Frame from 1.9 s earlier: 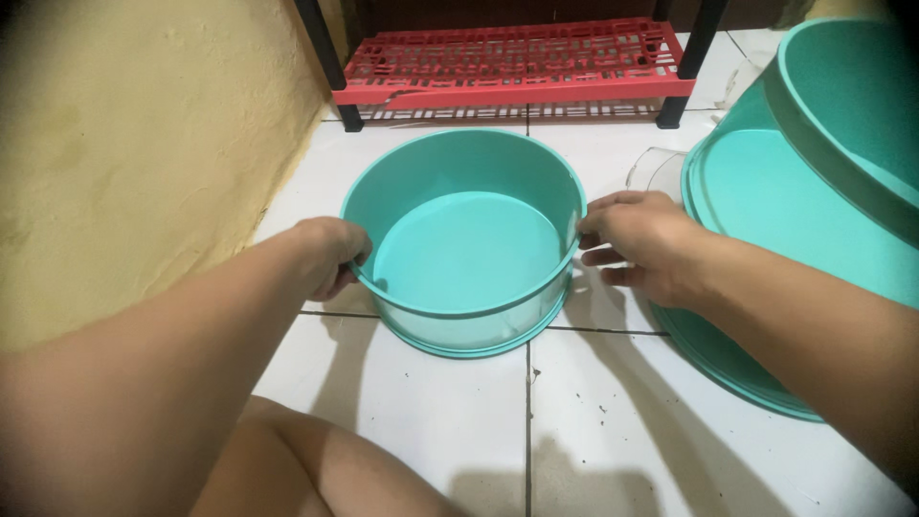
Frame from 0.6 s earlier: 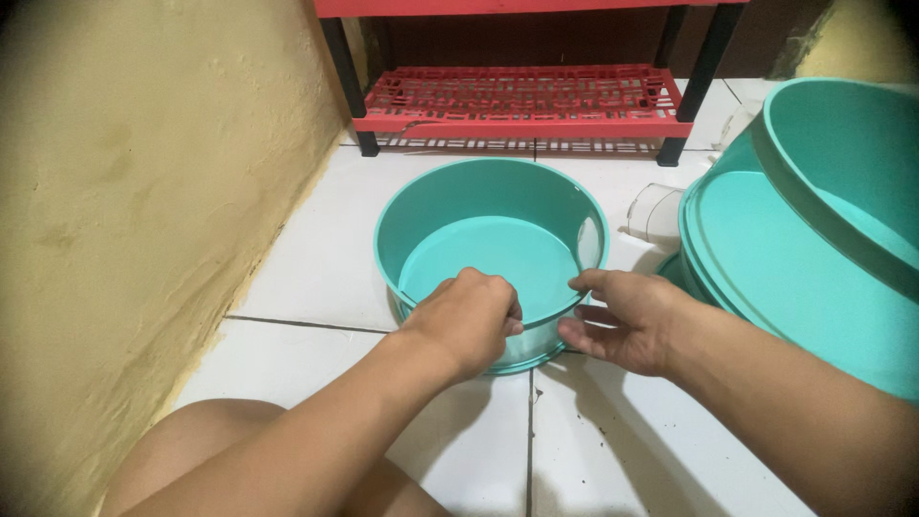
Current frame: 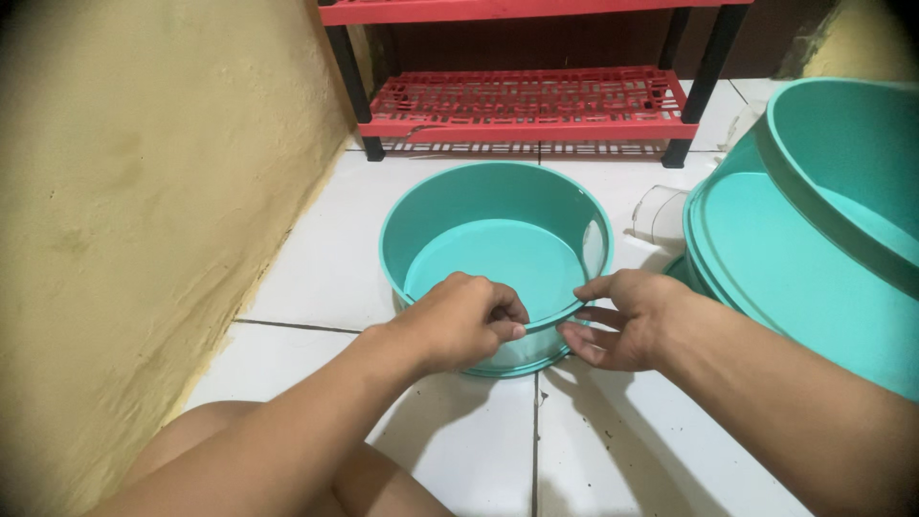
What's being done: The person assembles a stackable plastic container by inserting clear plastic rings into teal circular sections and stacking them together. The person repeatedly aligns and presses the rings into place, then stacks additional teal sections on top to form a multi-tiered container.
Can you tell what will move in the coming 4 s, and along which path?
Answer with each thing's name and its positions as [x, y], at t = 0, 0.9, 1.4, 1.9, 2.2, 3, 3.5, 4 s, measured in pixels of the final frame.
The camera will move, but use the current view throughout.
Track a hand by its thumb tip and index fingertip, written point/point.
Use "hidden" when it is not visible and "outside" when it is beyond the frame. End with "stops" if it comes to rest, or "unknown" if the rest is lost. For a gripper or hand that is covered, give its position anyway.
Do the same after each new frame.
teal round section with clear door: [497, 266] [497, 264] [497, 264] [497, 264] [497, 264] [478, 331] [479, 332] [479, 343]
teal round open-front section: [818, 223] [818, 223] [868, 242] outside [848, 111] [479, 184] [476, 193] [475, 203]
left hand: [519, 330]/[519, 323] [563, 317]/[546, 302] [643, 296]/[623, 270] [689, 235]/[682, 258] [669, 172]/[663, 188] [394, 264]/[400, 267] [419, 310]/[385, 307] [406, 306]/[408, 293]
right hand: [583, 292]/[578, 296] [805, 196]/[854, 130] [746, 199]/[776, 219] [772, 201]/[785, 188] [752, 136]/[774, 124] [508, 209]/[517, 188] [508, 258]/[504, 236] [481, 275]/[481, 250]

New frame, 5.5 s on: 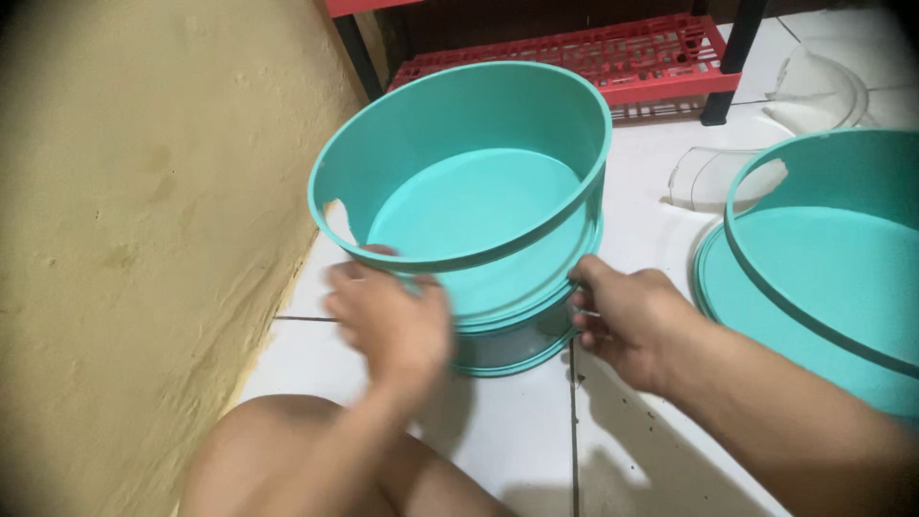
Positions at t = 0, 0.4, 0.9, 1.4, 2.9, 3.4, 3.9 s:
teal round section with clear door: [503, 342] [533, 350] [532, 347] [512, 331] [526, 320] [514, 316] [509, 301]
teal round open-front section: [470, 198] [460, 194] [456, 200] [435, 185] [451, 164] [443, 161] [427, 152]
left hand: [423, 285]/[386, 263] [598, 234]/[575, 211] [599, 221]/[580, 218] [571, 199]/[556, 203] [597, 199]/[582, 179] [577, 188]/[567, 166] [551, 130]/[541, 131]
right hand: [569, 272]/[572, 288] [623, 301]/[605, 309] [593, 287]/[577, 293] [592, 233]/[562, 295] [607, 196]/[595, 260] [601, 185]/[591, 244] [571, 179]/[575, 213]

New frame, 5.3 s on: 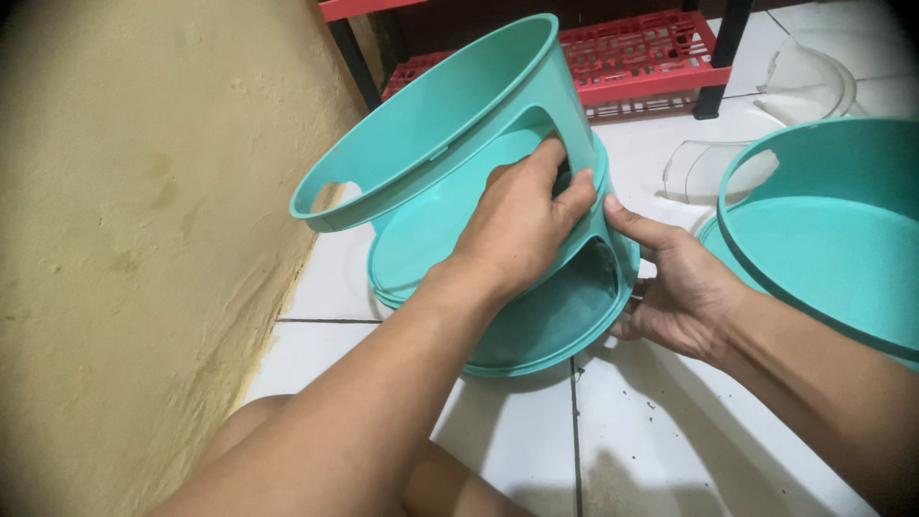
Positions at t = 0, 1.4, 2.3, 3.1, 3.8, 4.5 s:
teal round section with clear door: [546, 319] [537, 309] [566, 329] [547, 331] [524, 327] [534, 322]
teal round open-front section: [457, 165] [456, 162] [468, 174] [492, 180] [506, 183] [546, 164]
left hand: [592, 175]/[576, 161] [561, 183]/[563, 172] [601, 226]/[609, 194] [475, 248]/[451, 215] [431, 287]/[407, 280] [437, 303]/[454, 317]
right hand: [616, 199]/[595, 231] [602, 179]/[594, 202] [624, 201]/[607, 212] [632, 205]/[624, 214] [645, 222]/[637, 208] [405, 254]/[448, 235]

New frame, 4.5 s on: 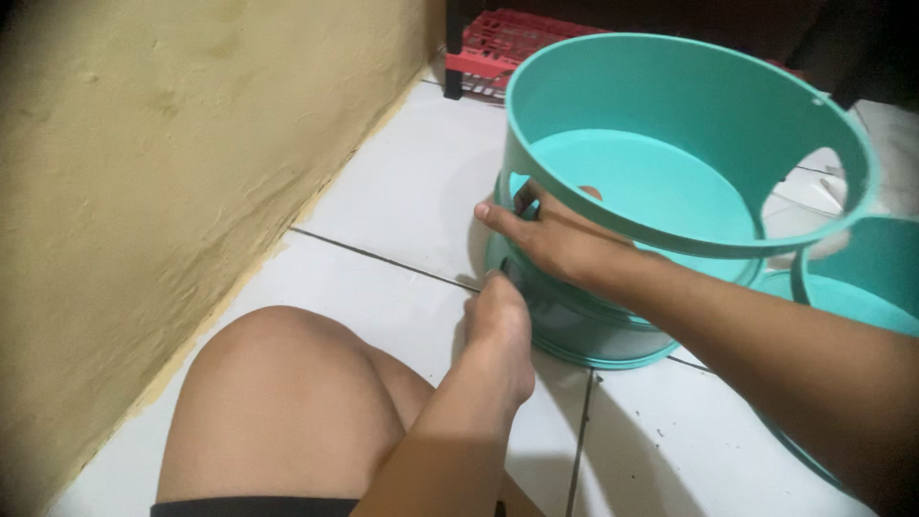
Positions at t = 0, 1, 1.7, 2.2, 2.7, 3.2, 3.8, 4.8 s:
teal round section with clear door: [589, 327] [639, 316] [591, 295] [572, 322] [607, 361] [530, 318] [612, 326] [611, 317]
teal round open-front section: [668, 172] [725, 161] [642, 146] [619, 164] [628, 175] [602, 171] [579, 141] [585, 136]
left hand: [492, 275]/[493, 294] [623, 224]/[507, 253] [515, 169]/[526, 218] [481, 194]/[452, 209] [628, 271]/[606, 251] [748, 234]/[717, 219] [759, 194]/[710, 189] [701, 203]/[666, 191]
right hand: [490, 214]/[528, 210] [586, 169]/[583, 179] [686, 285]/[689, 238] [655, 306]/[646, 280] [642, 353]/[631, 323] [675, 299]/[673, 305] [745, 245]/[673, 278] [724, 221]/[660, 240]

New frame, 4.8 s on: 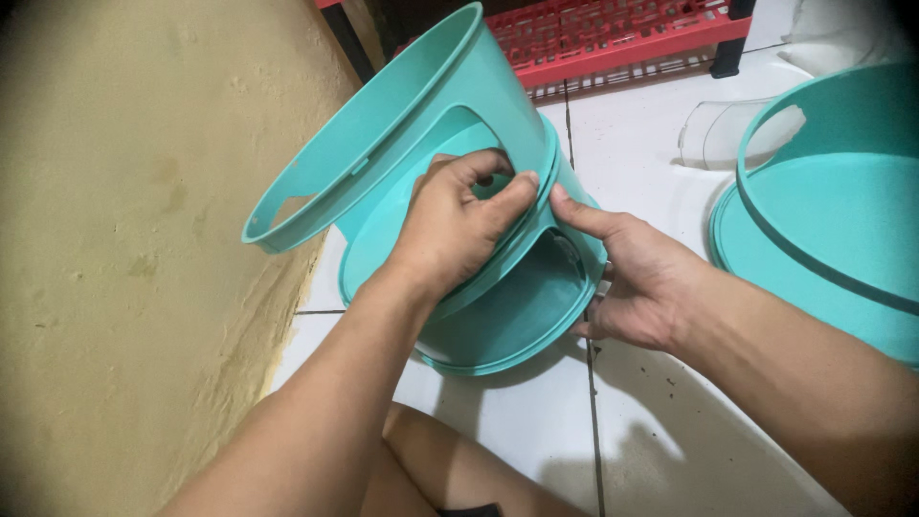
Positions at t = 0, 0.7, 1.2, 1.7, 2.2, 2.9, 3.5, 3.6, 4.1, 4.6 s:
teal round section with clear door: [510, 309] [515, 311] [513, 308] [523, 297] [553, 302] [570, 305] [458, 330] [558, 311] [506, 322] [510, 322]
teal round open-front section: [416, 165] [418, 168] [412, 162] [420, 159] [438, 166] [468, 168] [485, 176] [485, 173] [490, 176] [494, 172]
left hand: [532, 182]/[519, 176] [543, 196]/[530, 184] [524, 210]/[504, 187] [501, 256]/[499, 222] [546, 270]/[534, 234] [582, 257]/[567, 235] [589, 277]/[559, 264] [528, 274]/[508, 262] [421, 277]/[414, 285] [427, 283]/[412, 286]
right hand: [559, 190]/[544, 217] [562, 197]/[544, 230] [562, 180]/[554, 216] [565, 179]/[578, 229] [593, 189]/[633, 238] [620, 185]/[615, 199] [618, 211]/[613, 217] [618, 206]/[609, 212] [591, 240]/[586, 248] [593, 250]/[588, 249]

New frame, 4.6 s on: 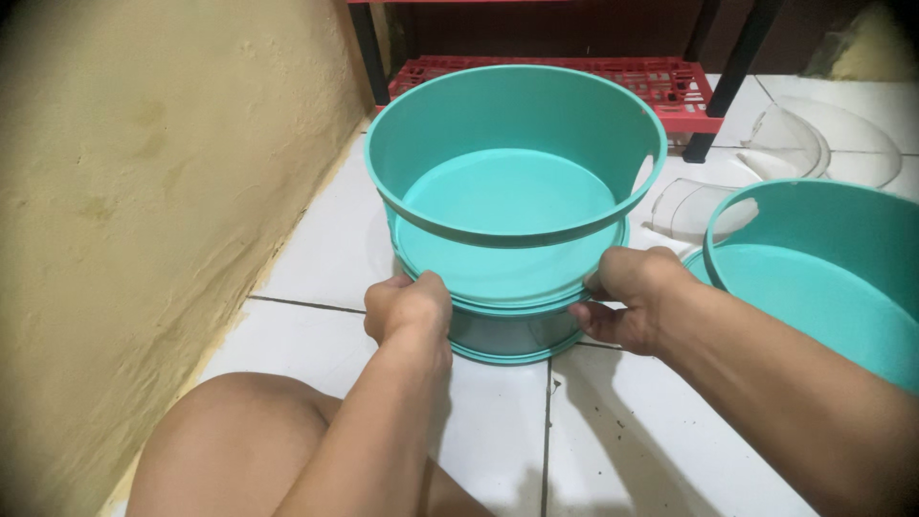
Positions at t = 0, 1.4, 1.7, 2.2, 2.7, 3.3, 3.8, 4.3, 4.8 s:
teal round section with clear door: [508, 333] [500, 349] [476, 320] stops
teal round open-front section: [511, 190] [495, 201] stops
clear curved plastic panel: [686, 210] [686, 210] [686, 210] [686, 210] [686, 210] [703, 189] [725, 177] [799, 128] outside
left hand: [427, 283]/[407, 284] [439, 309]/[407, 314] [514, 319]/[494, 303] [569, 310]/[558, 273] [710, 203]/[692, 179] [679, 168]/[681, 159] [707, 137]/[712, 130] [737, 124]/[749, 95] [784, 157]/[819, 126]
right hand: [594, 279]/[588, 277] [547, 308]/[548, 317] [593, 306]/[593, 296] [747, 316]/[742, 299] [777, 263]/[757, 258] [785, 191]/[774, 173] [799, 181]/[781, 165] [858, 127]/[833, 139] outside

